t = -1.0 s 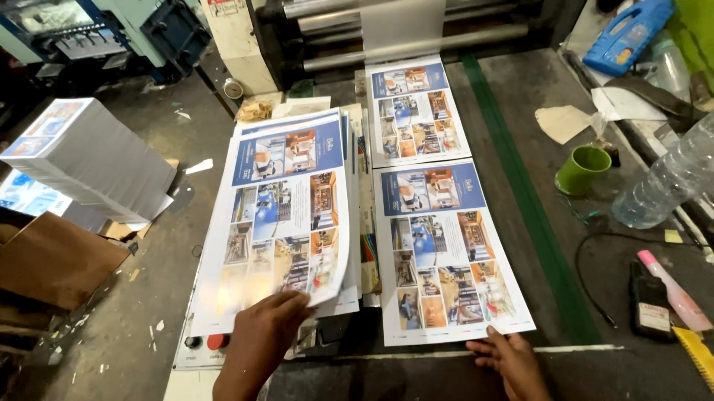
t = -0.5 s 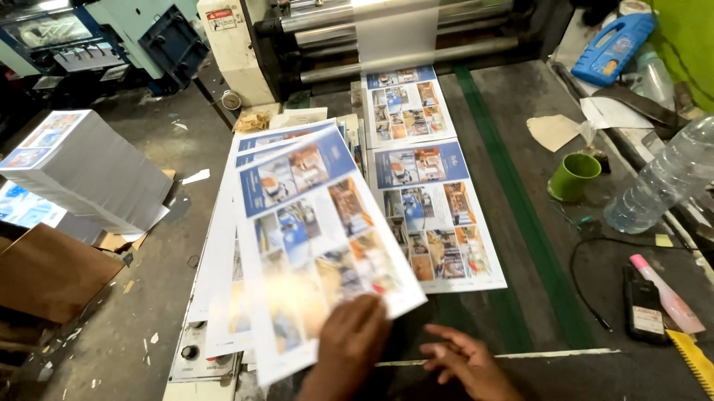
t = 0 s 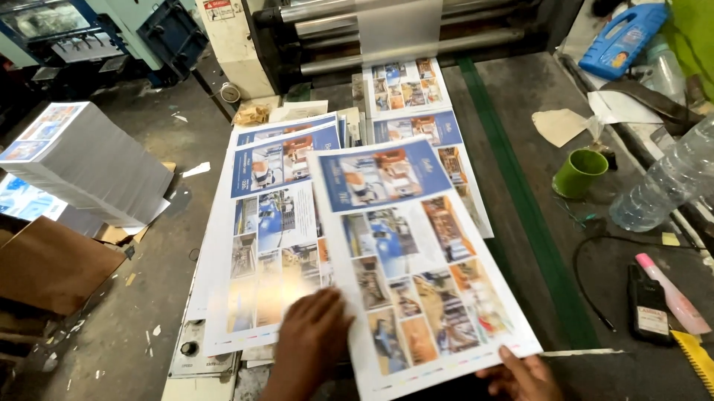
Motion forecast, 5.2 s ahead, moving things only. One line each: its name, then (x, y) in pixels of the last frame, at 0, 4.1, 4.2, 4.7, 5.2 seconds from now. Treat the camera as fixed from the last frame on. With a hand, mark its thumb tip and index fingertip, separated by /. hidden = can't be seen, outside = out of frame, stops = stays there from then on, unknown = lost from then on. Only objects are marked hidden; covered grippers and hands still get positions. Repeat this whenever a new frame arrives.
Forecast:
printed sheet with blue header: (415, 262) (355, 99) (355, 99) (355, 99) hidden
printed sheet with blue header: hidden (273, 228) (302, 224) (428, 244) (436, 249)
printed sheet with blue header: hidden (192, 250) (192, 250) (192, 250) (269, 213)
left hand: (350, 328)/(343, 304) (323, 292)/(317, 283) (351, 294)/(344, 284) (411, 333)/(402, 309) (326, 309)/(302, 282)
right hand: (503, 352)/(494, 339) (652, 262)/(634, 251) (589, 280)/(575, 266) (482, 323)/(485, 302) (479, 318)/(482, 310)

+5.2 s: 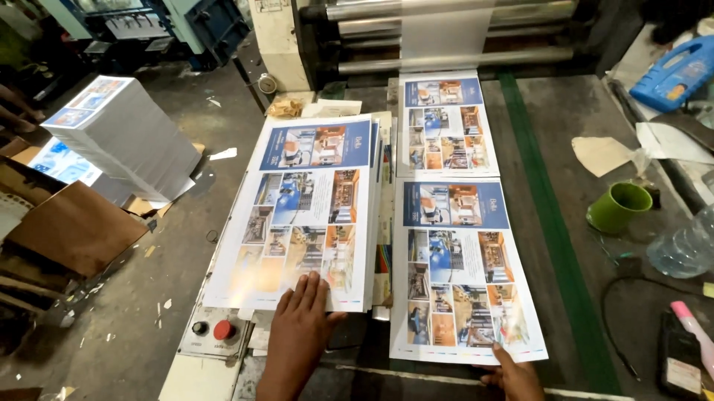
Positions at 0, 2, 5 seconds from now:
printed sheet with blue header: (460, 267) (442, 132) hidden
printed sheet with blue header: (303, 209) (457, 279) (438, 99)
printed sheet with blue header: hidden (300, 213) (474, 167)
left hand: (341, 313)/(320, 282) (305, 303)/(306, 294) (340, 329)/(305, 285)
right hand: (494, 345)/(497, 337) (506, 368)/(508, 356) unknown

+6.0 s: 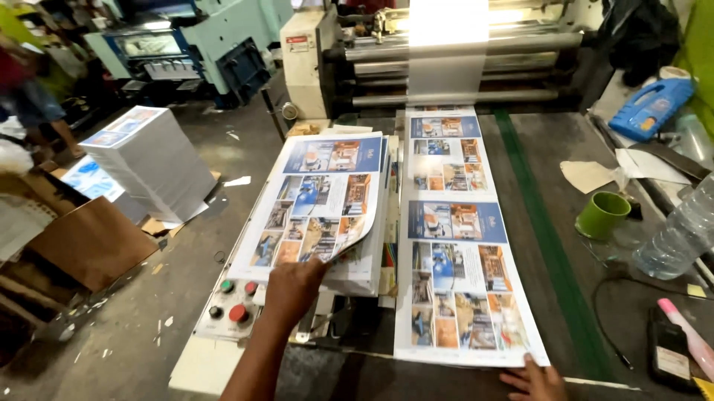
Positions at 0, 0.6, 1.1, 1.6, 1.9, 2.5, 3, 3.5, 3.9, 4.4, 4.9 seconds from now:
printed sheet with blue header: (466, 276) outside outside outside outside outside outside outside outside hidden hidden
printed sheet with blue header: (318, 203) (389, 299) (460, 286) (529, 332) (508, 388) (395, 154) stops
printed sheet with blue header: hidden (308, 272) (308, 272) (308, 272) (308, 272) (290, 224) (389, 248) (427, 267) (453, 280) (448, 245) (448, 245)
printed sheet with blue header: hidden hidden hidden hidden hidden hidden (284, 216) (304, 207) (302, 214) (303, 220) (379, 261)
left hand: (321, 269)/(314, 272) (405, 363)/(402, 339) unknown
right hand: (527, 356)/(537, 356) (430, 356)/(421, 337) (500, 315)/(491, 307) (562, 334)/(555, 324) (537, 367)/(531, 355) (501, 298)/(499, 293) (456, 326)/(453, 304) unknown

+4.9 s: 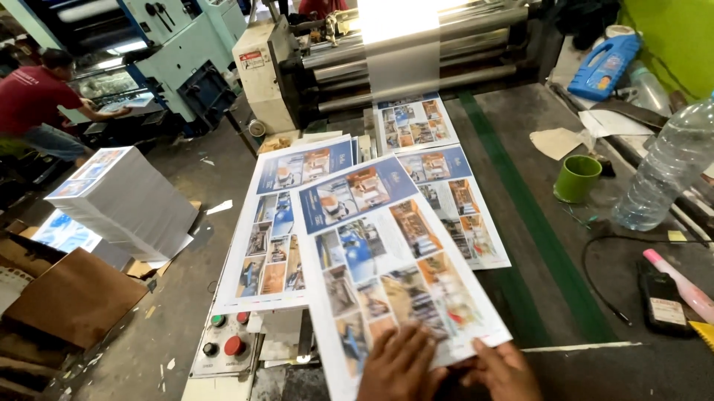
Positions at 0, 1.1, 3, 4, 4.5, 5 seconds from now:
printed sheet with blue header: (385, 262) (459, 276) (410, 144) stops
printed sheet with blue header: (281, 217) (308, 230) (458, 284) (403, 132) stops
printed sheet with blue header: hidden hidden (314, 237) (409, 264) hidden hidden
left hand: (435, 362)/(429, 344) (343, 316)/(340, 309) (345, 323)/(346, 311) (417, 352)/(407, 336) (347, 315)/(326, 292) (322, 289)/(323, 284)
right hand: (478, 347)/(469, 333) (535, 364)/(537, 352) (532, 370)/(531, 363) (508, 365)/(497, 350) unknown

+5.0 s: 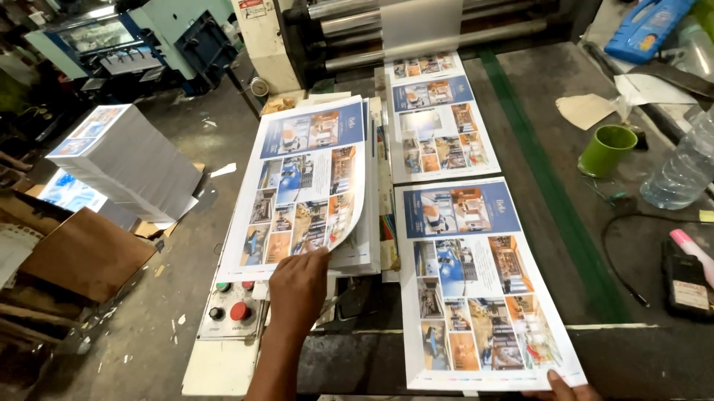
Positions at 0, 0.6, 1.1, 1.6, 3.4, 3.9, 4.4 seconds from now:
printed sheet with blue header: (303, 184) (299, 194) (365, 242) (473, 267) (424, 86) stops
printed sheet with blue header: hidden hidden (275, 198) (275, 198) hidden hidden (491, 270)
left hand: (325, 260)/(326, 255) (319, 261)/(321, 259) (430, 335)/(420, 317) (351, 289)/(319, 253) unknown

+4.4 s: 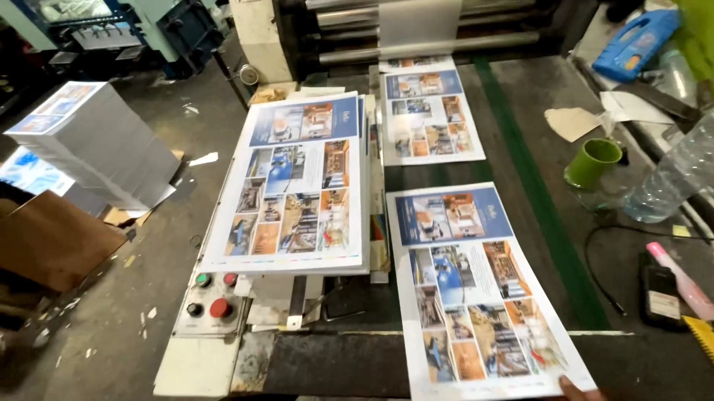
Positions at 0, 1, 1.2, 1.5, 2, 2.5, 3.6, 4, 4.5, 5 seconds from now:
printed sheet with blue header: (474, 281) (438, 89) (438, 89) (438, 89) (438, 89) (438, 89) (438, 89) (438, 89) hidden hidden
printed sheet with blue header: (297, 178) (285, 197) (362, 245) (434, 248) (463, 258) (456, 220) (460, 126) stops
printed sheet with blue header: hidden hidden (248, 220) (248, 220) (300, 188) (299, 192) (474, 273) (462, 269) (456, 224) (456, 224)
printed sheet with blue header: hidden hidden hidden hidden hidden hidden (294, 193) (304, 195) (337, 237) (439, 263)
right hand: (559, 378)/(560, 363) (473, 317)/(467, 307) (435, 311)/(423, 296) (488, 313)/(484, 298) (514, 338)/(513, 327) (495, 283)/(490, 280) (540, 360)/(541, 344) (516, 353)/(514, 343) (478, 336)/(474, 322) (519, 347)/(512, 331)

